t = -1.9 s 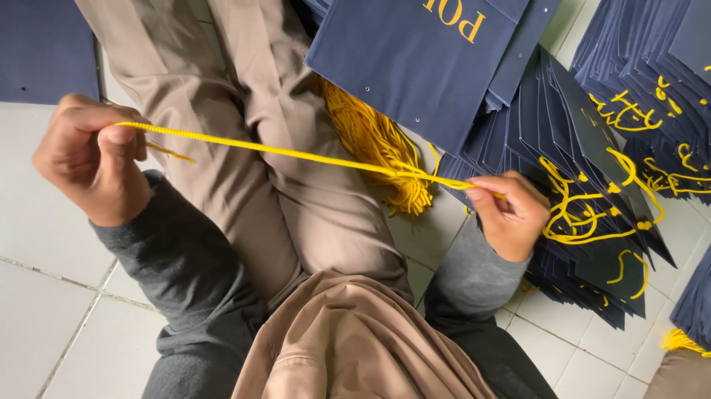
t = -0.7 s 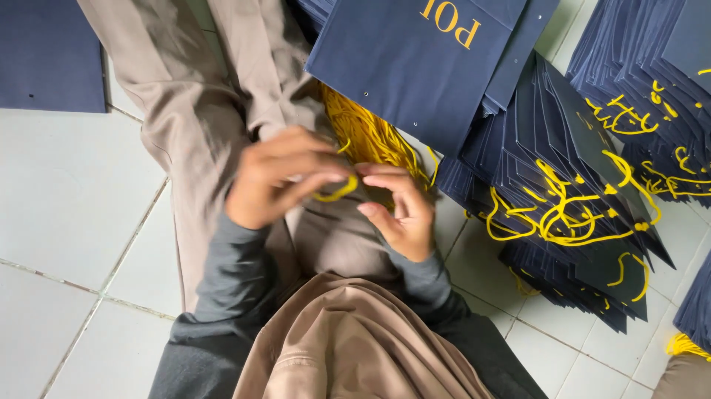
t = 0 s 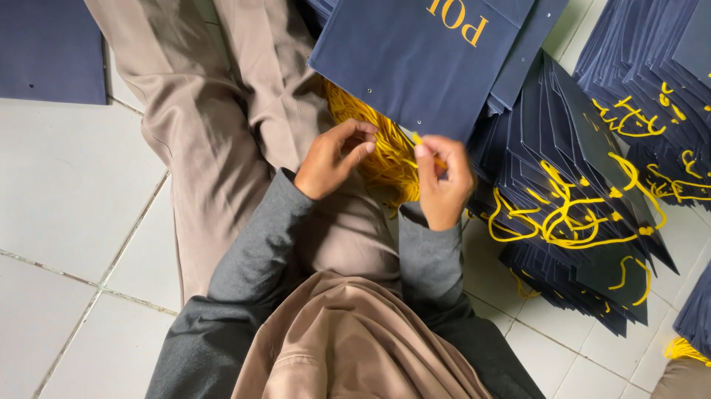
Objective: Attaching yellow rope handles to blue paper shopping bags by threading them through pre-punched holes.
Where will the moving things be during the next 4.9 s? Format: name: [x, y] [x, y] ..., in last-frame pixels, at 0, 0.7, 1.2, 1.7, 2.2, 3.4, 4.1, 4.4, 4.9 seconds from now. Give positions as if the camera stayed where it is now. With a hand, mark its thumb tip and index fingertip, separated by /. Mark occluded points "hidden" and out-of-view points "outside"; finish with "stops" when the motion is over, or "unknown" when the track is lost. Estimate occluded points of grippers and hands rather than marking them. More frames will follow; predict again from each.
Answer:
navy POLO paper bag: [424, 51] [425, 39] [432, 39] [432, 53] [436, 52] [436, 69] [442, 64] [441, 63] [422, 66]
yellow rope handle: [400, 144] [396, 144] [414, 169] [409, 176] [415, 181] [395, 199] [415, 206] [422, 206] [401, 193]
left hand: [375, 147]/[375, 134] [370, 141]/[373, 121] [344, 108]/[331, 98] [327, 98]/[323, 98] [324, 104]/[328, 97] [312, 94]/[319, 70] [335, 104]/[336, 81] [333, 107]/[342, 76] [314, 124]/[314, 59]
right hand: [421, 146]/[425, 140] [414, 111]/[411, 103] [427, 130]/[422, 127] [428, 146]/[424, 141] [455, 131]/[447, 127] [391, 169]/[396, 161] [456, 147]/[449, 143] [460, 147]/[456, 144] [409, 172]/[410, 163]

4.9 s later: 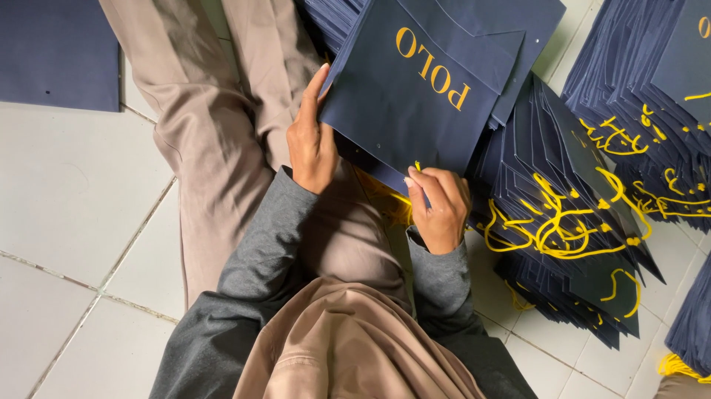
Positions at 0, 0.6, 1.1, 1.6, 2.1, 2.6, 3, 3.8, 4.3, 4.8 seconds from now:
navy POLO paper bag: [424, 80] [423, 83] [420, 78] [416, 79] [411, 81] [410, 81] [415, 79] [423, 77] [423, 72] [400, 78]
yellow rope handle: [402, 199] [399, 201] [398, 197] [397, 198] [379, 183] [373, 179] [382, 161] [373, 131] [376, 156] [396, 153]
left hand: [322, 132]/[325, 71] [314, 113]/[305, 70] [328, 113]/[314, 99] [356, 152]/[362, 143] [360, 152]/[363, 144] [360, 155]/[362, 146] [355, 155]/[361, 145] [354, 214]/[351, 215] [371, 145]/[368, 145] [320, 117]/[323, 112]
right hand: [410, 179]/[411, 170] [405, 181]/[407, 174] [406, 171]/[407, 167] [399, 166]/[396, 160] [375, 141]/[370, 137] [368, 140]/[364, 139] [360, 139]/[369, 139] [376, 149]/[384, 126] [379, 174]/[377, 142] [457, 202]/[450, 189]

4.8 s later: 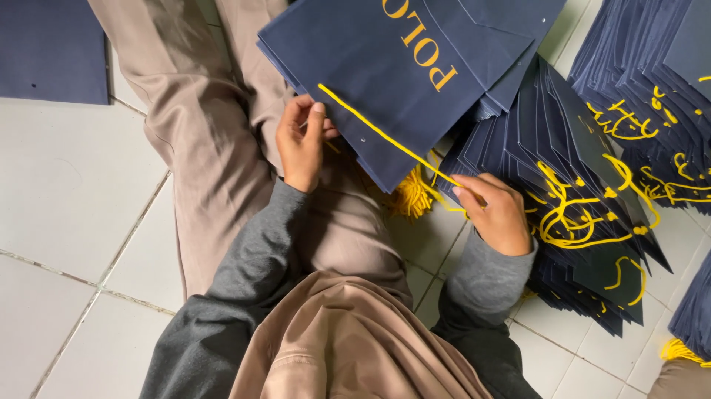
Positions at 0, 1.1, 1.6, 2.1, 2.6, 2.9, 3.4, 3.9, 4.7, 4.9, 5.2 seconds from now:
yellow rope handle: [394, 142] [372, 152] [382, 105] [383, 106] [380, 104] [378, 104] [372, 100] [371, 100] [373, 99] stops
left hand: [314, 106]/[318, 100] [355, 143]/[351, 133] [357, 144]/[355, 136] [354, 148]/[354, 137] [356, 141]/[354, 135] [355, 141]/[354, 136] [353, 140]/[356, 133] [353, 140]/[356, 132] [353, 142]/[356, 127] [355, 144]/[357, 126] [361, 149]/[363, 124]
right hand: [458, 192]/[451, 178] [436, 148]/[428, 140] [402, 136]/[399, 123] [454, 92]/[465, 66] [444, 113]/[444, 97] [381, 138]/[374, 132] [370, 139]/[373, 137] [372, 141]/[370, 141] [371, 138]/[367, 141] [369, 139]/[367, 142] [373, 145]/[372, 143]

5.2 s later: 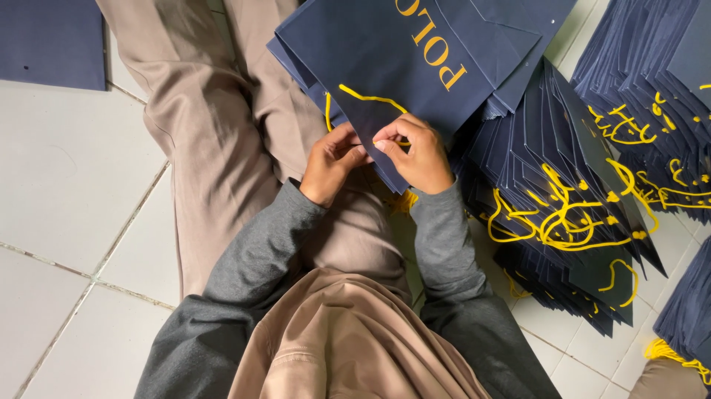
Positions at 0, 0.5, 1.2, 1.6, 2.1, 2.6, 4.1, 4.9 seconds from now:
navy POLO paper bag: [412, 58] [415, 54] [438, 37] stops
yellow rope handle: [383, 100] [383, 88] [397, 73] [390, 73] [373, 72] [371, 76] [375, 83] [377, 82]
left hand: [366, 146]/[368, 121] [376, 137]/[371, 120] [373, 168]/[369, 157] [379, 145]/[380, 136] [362, 138]/[360, 135] [356, 130]/[354, 128] [369, 141]/[363, 131] [346, 113]/[330, 82]
right hand: [378, 142]/[378, 140] [373, 152]/[385, 112] [379, 160]/[377, 157] [376, 167]/[375, 166] [371, 131]/[381, 123] [367, 136]/[367, 133] [373, 138]/[374, 135] [389, 136]/[388, 138]

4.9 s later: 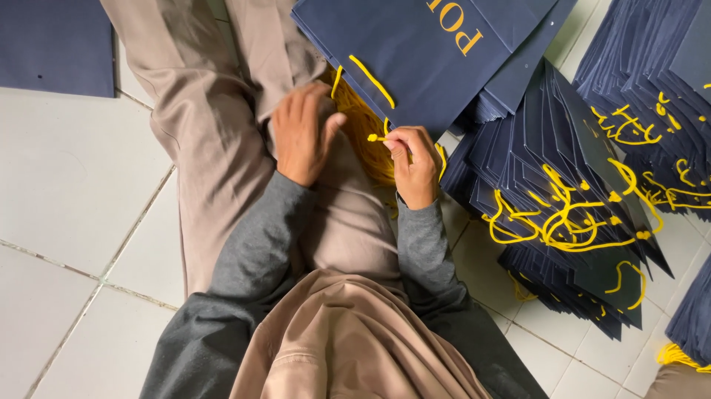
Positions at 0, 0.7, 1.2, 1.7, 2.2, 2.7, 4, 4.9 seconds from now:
yellow rope handle: [374, 83] [375, 82] [377, 89] [361, 96] [365, 95] [357, 100] [371, 101] [382, 100]
left hand: [345, 114]/[329, 85] [352, 106]/[345, 108] [345, 112]/[344, 110] [328, 109]/[329, 106] [328, 114]/[333, 109] [334, 112]/[334, 105] [343, 113]/[341, 104] [360, 128]/[351, 95]
right hand: [388, 136]/[387, 138] [375, 145]/[378, 129] [350, 137]/[351, 133] [347, 104]/[350, 102] [341, 107]/[340, 99] [347, 108]/[342, 104] [348, 109]/[344, 108] [378, 101]/[380, 94]

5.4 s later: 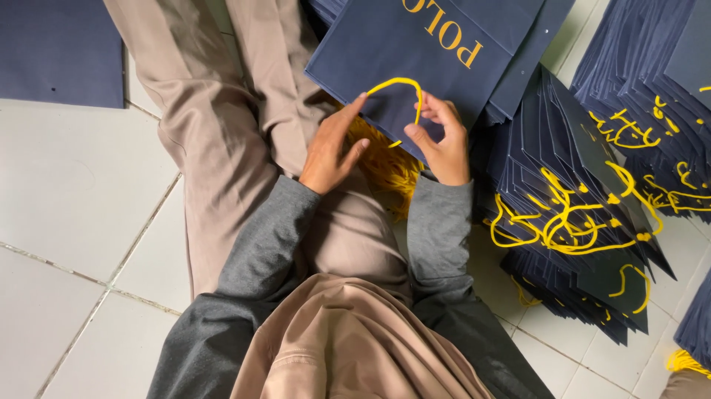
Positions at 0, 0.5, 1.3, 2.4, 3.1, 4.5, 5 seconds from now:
navy POLO paper bag: [425, 52] [422, 50] [438, 49] [445, 60] [445, 60] [438, 58] [437, 68]
yellow rope handle: [411, 83] [456, 89] [436, 74] hidden hidden hidden hidden
yellow rope handle: hidden hidden hidden hidden [377, 136] [407, 143] [394, 147]
left hand: [366, 138]/[362, 97] [378, 155]/[393, 126] [407, 162]/[419, 159] [371, 122]/[374, 121] [344, 102]/[350, 90] [372, 97]/[369, 91] [386, 130]/[380, 110]
right hand: [403, 125]/[421, 92] [464, 102]/[456, 102] [365, 81]/[355, 39] [410, 153]/[419, 148] [432, 186]/[428, 182] [417, 141]/[419, 132] [398, 116]/[398, 111]

